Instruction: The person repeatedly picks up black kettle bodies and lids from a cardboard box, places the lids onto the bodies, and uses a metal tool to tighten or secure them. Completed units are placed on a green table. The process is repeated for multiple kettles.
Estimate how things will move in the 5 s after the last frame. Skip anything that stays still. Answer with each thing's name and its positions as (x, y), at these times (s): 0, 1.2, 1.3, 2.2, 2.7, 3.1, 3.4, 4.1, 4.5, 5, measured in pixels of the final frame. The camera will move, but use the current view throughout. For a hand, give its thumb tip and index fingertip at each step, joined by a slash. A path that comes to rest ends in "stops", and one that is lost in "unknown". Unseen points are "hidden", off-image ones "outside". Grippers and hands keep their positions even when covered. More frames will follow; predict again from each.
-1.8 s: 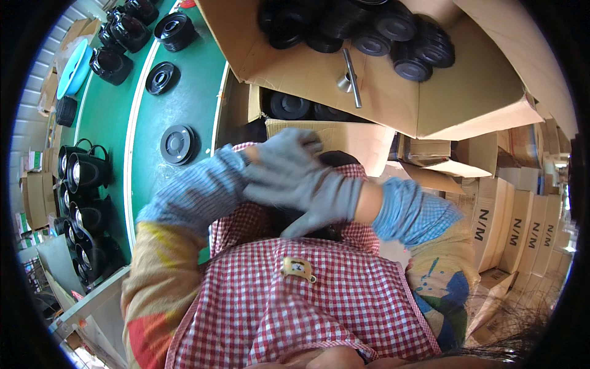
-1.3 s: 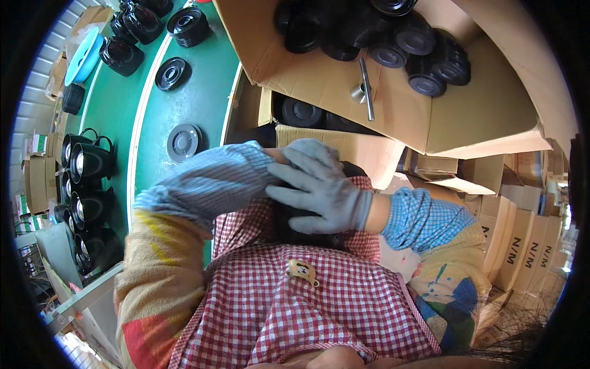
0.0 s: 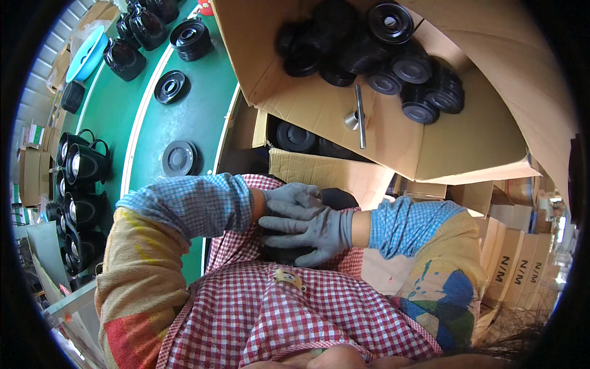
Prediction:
black kettle body: (290, 251) (298, 254) (298, 254) (298, 254) (292, 251) (279, 225) (151, 132) (110, 79) stops
black kettle body: (87, 165) (87, 165) (87, 165) (87, 165) (87, 165) (87, 165) (87, 165) (87, 165) (83, 160) (192, 218)
round black lid: hidden (304, 247) (304, 247) (304, 247) (293, 248) (264, 205) hidden hidden hidden hidden
left hand: (314, 217)/(323, 210) (280, 164)/(291, 150) (267, 175)/(278, 163) (273, 176)/(284, 165) (254, 227)/(265, 217) (273, 235)/(280, 226) (144, 145)/(149, 139) (116, 87)/(109, 94) (97, 157)/(86, 147) (204, 193)/(203, 177)
right hand: (300, 264)/(268, 244) (363, 233)/(377, 190) (356, 247)/(363, 206) (358, 166)/(356, 154) (338, 219)/(340, 194) (353, 200)/(348, 189) (363, 191)/(360, 181) (362, 191)/(362, 183) (346, 184)/(345, 176) (337, 178)/(334, 152)

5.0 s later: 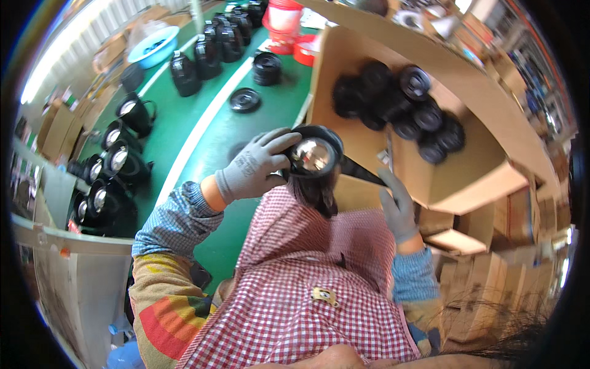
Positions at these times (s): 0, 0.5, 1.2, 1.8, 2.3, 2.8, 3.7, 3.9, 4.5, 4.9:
black kettle body: (313, 168) (345, 233) (366, 228) (366, 228) (366, 228) (362, 233) (367, 238) (364, 240) (345, 244) (360, 234)
round black lid: (239, 152) (239, 152) (251, 153) (357, 227) (352, 233) (347, 226) (355, 224) (355, 226) (345, 229) (358, 229)
left hand: (279, 182)/(286, 168) (316, 205)/(333, 205) (245, 170)/(245, 155) (347, 203)/(354, 213) (344, 219)/(350, 222) (343, 213)/(353, 203) (343, 234)/(350, 194) (342, 229)/(350, 193) (343, 215)/(352, 207) (358, 212)/(359, 207)
right hand: (381, 193)/(381, 173) (355, 215)/(355, 204) (387, 208)/(386, 194) (364, 233)/(359, 226) (356, 236)/(359, 236) (356, 232)/(357, 213) (350, 252)/(348, 224) (357, 251)/(352, 225) (336, 259)/(338, 211) (314, 267)/(305, 230)

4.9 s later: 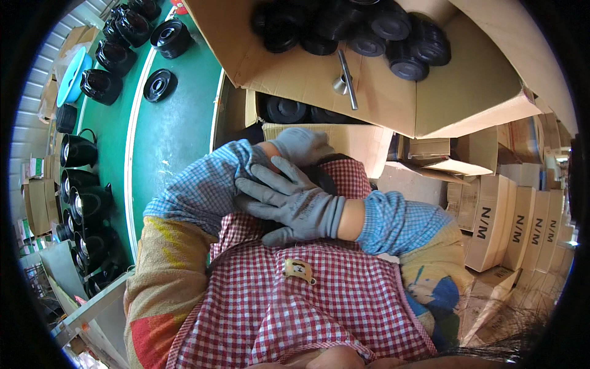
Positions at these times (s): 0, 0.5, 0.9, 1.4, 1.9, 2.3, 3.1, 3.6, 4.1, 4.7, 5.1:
black kettle body: (313, 187) (298, 211) (299, 209) stops
round black lid: (313, 178) (301, 199) (301, 198) (303, 193) (303, 193) (303, 193) (304, 195) (302, 197) (299, 190) (290, 187) (315, 183)
metal T-handle tool: (346, 81) (346, 81) (346, 81) (343, 74) (309, 171) (311, 177) (308, 178) (306, 183) (309, 182) (303, 173) (318, 175)
left hand: (315, 154)/(316, 147) (331, 166)/(335, 165) (317, 174)/(326, 166) (302, 133)/(304, 126) (280, 152)/(293, 128) (282, 163)/(293, 149) (278, 170)/(288, 156) (285, 174)/(285, 167) (302, 134)/(302, 128) (354, 224)/(350, 214) (303, 216)/(292, 221)
right hand: (272, 240)/(249, 202) (306, 226)/(281, 194) (314, 217)/(294, 181) (324, 99)/(345, 72) (344, 176)/(326, 159) (338, 188)/(323, 174) (332, 190)/(310, 168) (328, 202)/(303, 172) (315, 184)/(294, 142) (286, 142)/(278, 152) (316, 169)/(327, 163)

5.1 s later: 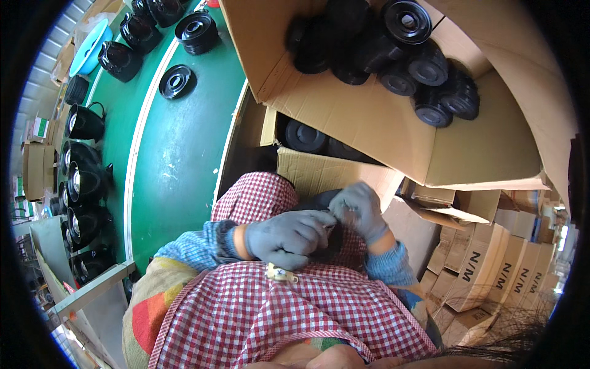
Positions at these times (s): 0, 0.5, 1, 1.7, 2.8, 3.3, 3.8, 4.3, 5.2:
black kettle body: (324, 238) (324, 238) (275, 207) (106, 90) (116, 82) stops
black kettle body: (86, 123) (86, 123) (86, 123) (86, 123) (248, 187) (310, 235) (309, 225) stops
round black lid: (324, 221) (315, 229) (267, 155) hidden hidden hidden hidden hidden hidden
metal T-handle tool: (330, 218) (360, 133) (377, 102) stops
left hand: (311, 260)/(299, 260) (257, 211)/(266, 200) (245, 212)/(248, 196) (118, 98)/(115, 103) (209, 193)/(204, 186) (276, 202)/(293, 207) (288, 191)/(295, 184) (290, 191)/(298, 184) (285, 190)/(293, 184)
right hand: (328, 209)/(339, 202) (376, 151)/(376, 153) (369, 140)/(370, 126) (357, 190)/(359, 184) (348, 191)/(353, 166) (329, 217)/(335, 196) (438, 101)/(451, 60) (442, 103)/(449, 75) (415, 115)/(433, 111)

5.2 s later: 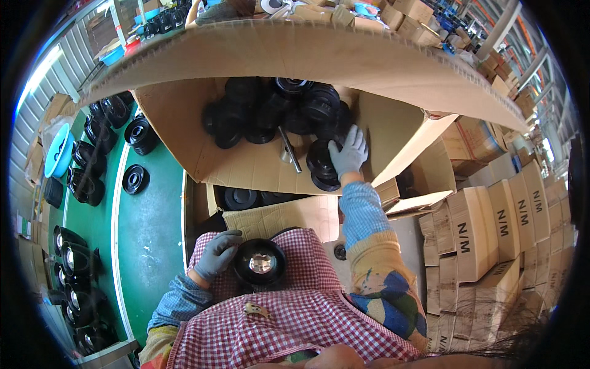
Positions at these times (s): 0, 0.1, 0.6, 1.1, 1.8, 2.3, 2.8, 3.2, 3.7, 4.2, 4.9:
black kettle body: (260, 265) (260, 265) (260, 265) (260, 265) (260, 265) (260, 265) (270, 283) (257, 282) (264, 276) (259, 279) (255, 282)
round black lid: (324, 155) (323, 157) (327, 151) (257, 227) (260, 267) (258, 266) (269, 272) (254, 264) (263, 260) stops
left hand: (235, 249)/(240, 241) (235, 249)/(241, 241) (232, 238)/(232, 224) (236, 231)/(241, 218) (248, 255)/(258, 252) (248, 258)/(257, 247) (265, 285)/(257, 239) (252, 265)/(236, 228) (257, 271)/(246, 235) (257, 238)/(265, 226) (278, 241)/(282, 232)
right hand: (329, 143)/(344, 131) (333, 142)/(344, 140) (344, 138)/(344, 136) (273, 217)/(264, 206) (267, 259)/(270, 260) (268, 256)/(268, 252) (272, 253)/(263, 233) (264, 281)/(257, 256) (267, 273)/(261, 244) (265, 293)/(241, 260) (246, 277)/(229, 254)

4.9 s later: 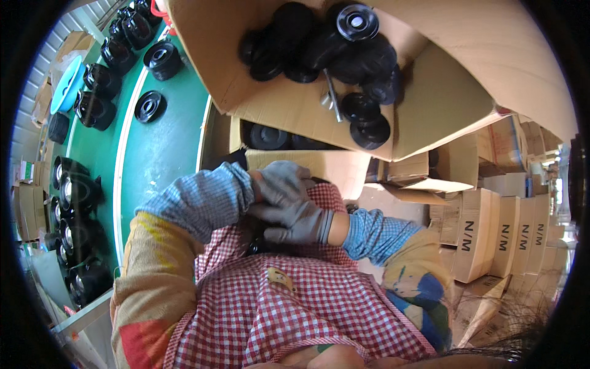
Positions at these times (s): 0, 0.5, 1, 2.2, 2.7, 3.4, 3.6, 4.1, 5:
round black lid: (286, 214) (287, 212) (287, 212) (292, 224) (290, 220) (285, 215) (281, 217) (279, 210) (299, 223)
metal T-handle tool: (331, 97) (328, 83) (295, 202) (294, 209) (294, 204) (297, 210) (294, 209) (289, 200) (292, 208)
left hand: (305, 193)/(310, 183) (271, 172)/(277, 163) (266, 196)/(280, 176) (288, 221)/(275, 211) (282, 204)/(274, 199) (290, 172)/(295, 167) (266, 155)/(276, 147) (326, 254)/(340, 238) (284, 235)/(280, 208)
right hand: (267, 230)/(252, 201) (327, 96)/(330, 80) (316, 203)/(294, 183) (307, 221)/(304, 201) (305, 214)/(286, 181) (295, 225)/(287, 181) (294, 226)/(284, 192) (286, 194)/(285, 188) (302, 216)/(301, 193)

